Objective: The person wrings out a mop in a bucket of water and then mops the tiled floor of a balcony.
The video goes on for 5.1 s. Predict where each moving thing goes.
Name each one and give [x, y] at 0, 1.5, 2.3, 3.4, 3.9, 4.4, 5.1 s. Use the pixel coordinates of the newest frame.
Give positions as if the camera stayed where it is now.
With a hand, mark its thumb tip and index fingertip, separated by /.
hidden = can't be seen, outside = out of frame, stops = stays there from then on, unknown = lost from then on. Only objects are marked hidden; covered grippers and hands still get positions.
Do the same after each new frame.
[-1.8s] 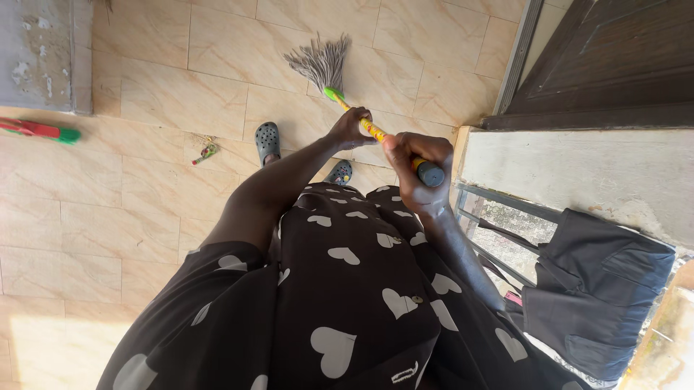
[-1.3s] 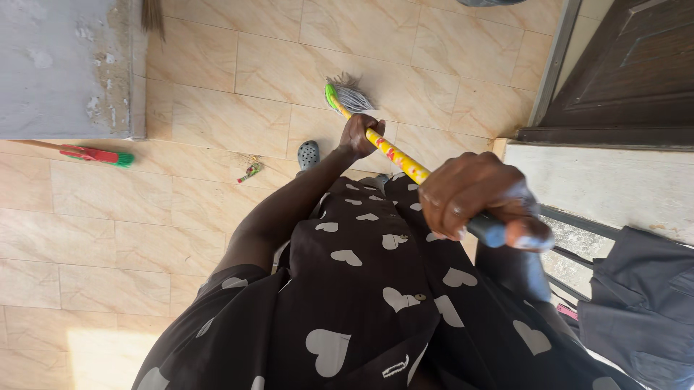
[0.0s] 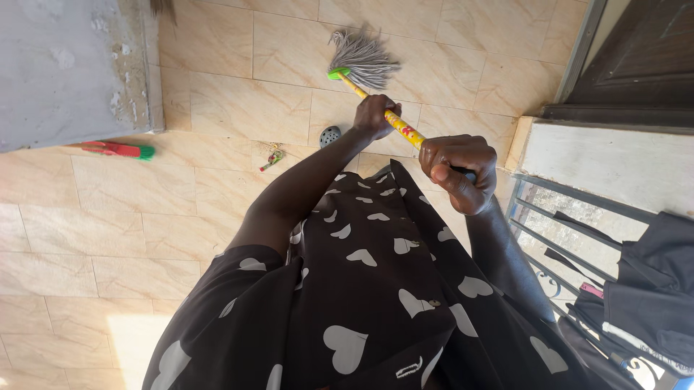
string mop with yellow handle: [361, 94] [417, 184] [166, 172] [432, 219] [442, 237] [420, 234] [572, 164]
left hand: [401, 106]/[390, 108] [436, 189]/[431, 178] [220, 146]/[215, 153] [434, 217]/[424, 217] [441, 230]/[430, 228] [430, 212]/[421, 208] [540, 186]/[544, 172]
right hand: [435, 172]/[447, 181] [483, 265]/[485, 274] [198, 274]/[207, 263] [441, 331]/[453, 335] [498, 356]/[505, 353] [568, 345]/[551, 352] outside/[670, 280]

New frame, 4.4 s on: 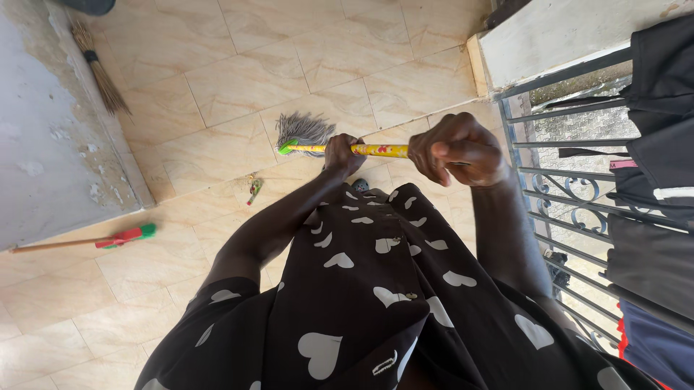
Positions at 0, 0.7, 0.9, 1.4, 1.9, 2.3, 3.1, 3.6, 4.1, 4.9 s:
string mop with yellow handle: [320, 148] [454, 12] [516, 2] [509, 17] [413, 100] [445, 103] [598, 55] [561, 81] [457, 120] outside
left hand: [363, 142]/[354, 144] [471, 68]/[464, 51] [509, 70]/[501, 48] [512, 50]/[486, 66] [422, 105]/[412, 112] [453, 114]/[441, 123] [572, 97]/[557, 95] [547, 100]/[530, 104] [457, 114]/[449, 124] outside
right hand: [442, 149]/[453, 179] [643, 32]/[598, 53] [692, 4]/[639, 27] outside/[659, 9] [559, 85]/[556, 95] [586, 109]/[583, 108] outside outside [642, 98]/[635, 101] outside

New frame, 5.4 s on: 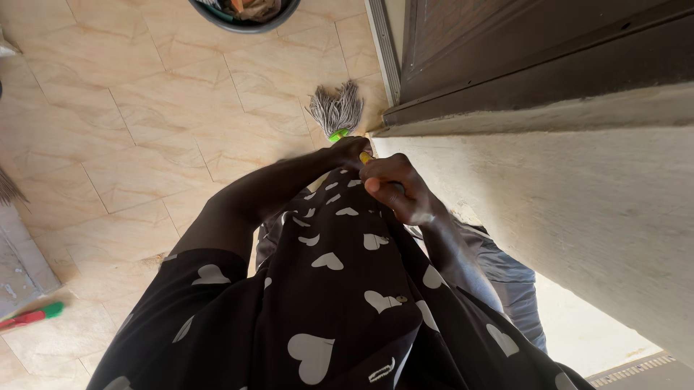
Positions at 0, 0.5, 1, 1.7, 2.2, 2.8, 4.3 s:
string mop with yellow handle: [340, 134] outside outside outside [280, 13] [274, 89] outside
left hand: [368, 170]/[367, 151] [337, 56]/[329, 52] [351, 29]/[348, 26] [363, 69]/[368, 60] [322, 67]/[319, 58] [332, 123]/[328, 114] outside
right hand: [365, 184]/[380, 189] [319, 61]/[319, 53] outside outside [337, 11]/[337, 29] [292, 90]/[295, 93] outside

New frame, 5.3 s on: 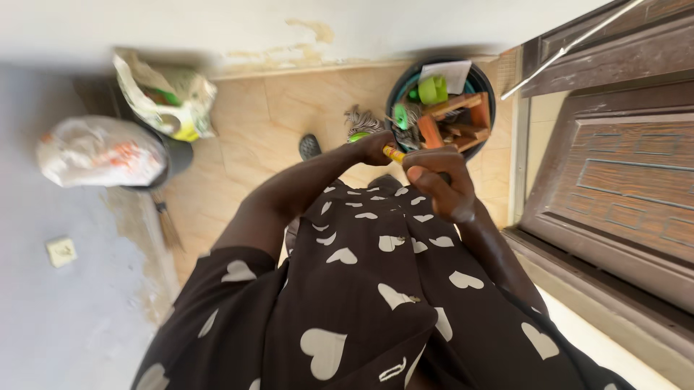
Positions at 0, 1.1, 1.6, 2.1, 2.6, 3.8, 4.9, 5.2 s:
string mop with yellow handle: [360, 136] [264, 123] [380, 142] [339, 173] [194, 203] [293, 220] [120, 336] [93, 357]
left hand: [391, 158]/[389, 151] [320, 135]/[318, 133] [410, 157]/[402, 155] [375, 177]/[372, 178] [268, 186]/[262, 188] [352, 207]/[348, 198] [208, 285]/[205, 282] [163, 295]/[169, 301]
right hand: [417, 171]/[412, 164] [342, 144]/[357, 145] [424, 216]/[431, 224] [404, 235]/[412, 246] [184, 295]/[207, 289] [337, 313]/[347, 321] outside outside

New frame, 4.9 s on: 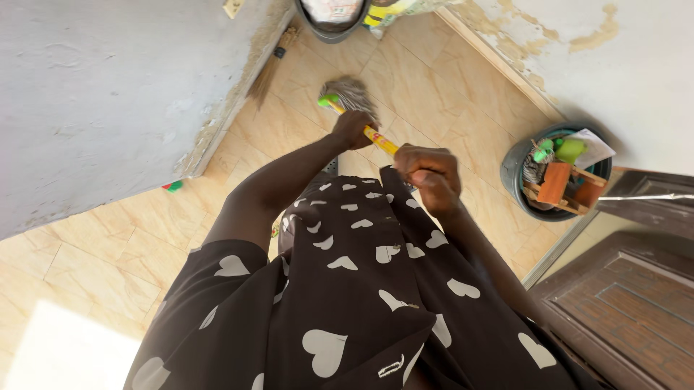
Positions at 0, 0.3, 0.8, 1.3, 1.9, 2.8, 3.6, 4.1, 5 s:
string mop with yellow handle: [340, 110] [285, 108] [309, 172] [415, 224] [397, 254] [173, 235] [167, 270] [309, 238] [339, 269]
left hand: [376, 139]/[371, 135] [324, 116]/[318, 125] [353, 166]/[346, 173] [431, 224]/[418, 228] [418, 251]/[416, 247] [241, 208]/[240, 217] [262, 254]/[247, 245] [348, 259]/[345, 239] [365, 256]/[353, 260]
right hand: [418, 177]/[418, 181] [340, 193]/[344, 186] [411, 230]/[420, 232] [485, 342]/[490, 346] [477, 352]/[477, 355] [196, 338]/[213, 330] outside [319, 349]/[307, 372] outside

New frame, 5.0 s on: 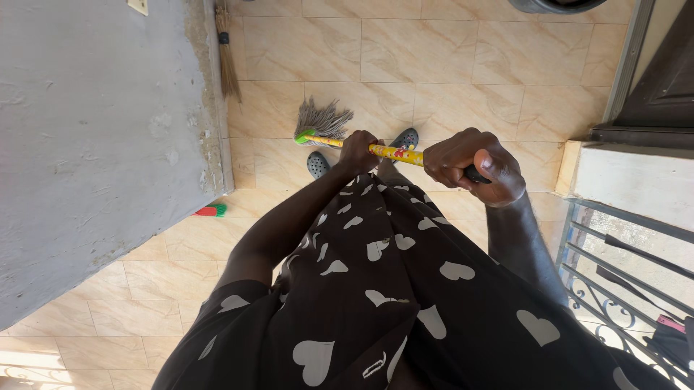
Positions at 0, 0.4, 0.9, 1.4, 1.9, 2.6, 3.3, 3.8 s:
string mop with yellow handle: [337, 143] [451, 74] [564, 80] [475, 73] [327, 99] [283, 201] [338, 107] [425, 98]
left hand: [381, 143]/[373, 155] [454, 117]/[450, 109] [536, 153]/[536, 124] [483, 117]/[481, 109] [372, 99]/[365, 111] [327, 153]/[326, 163] [398, 122]/[392, 116] [454, 153]/[446, 132]
right hand: [487, 159]/[476, 188] [670, 94]/[642, 120] outside [679, 70]/[645, 91] [433, 106]/[423, 101] [303, 73]/[300, 76] [534, 118]/[524, 150] [498, 143]/[479, 172]

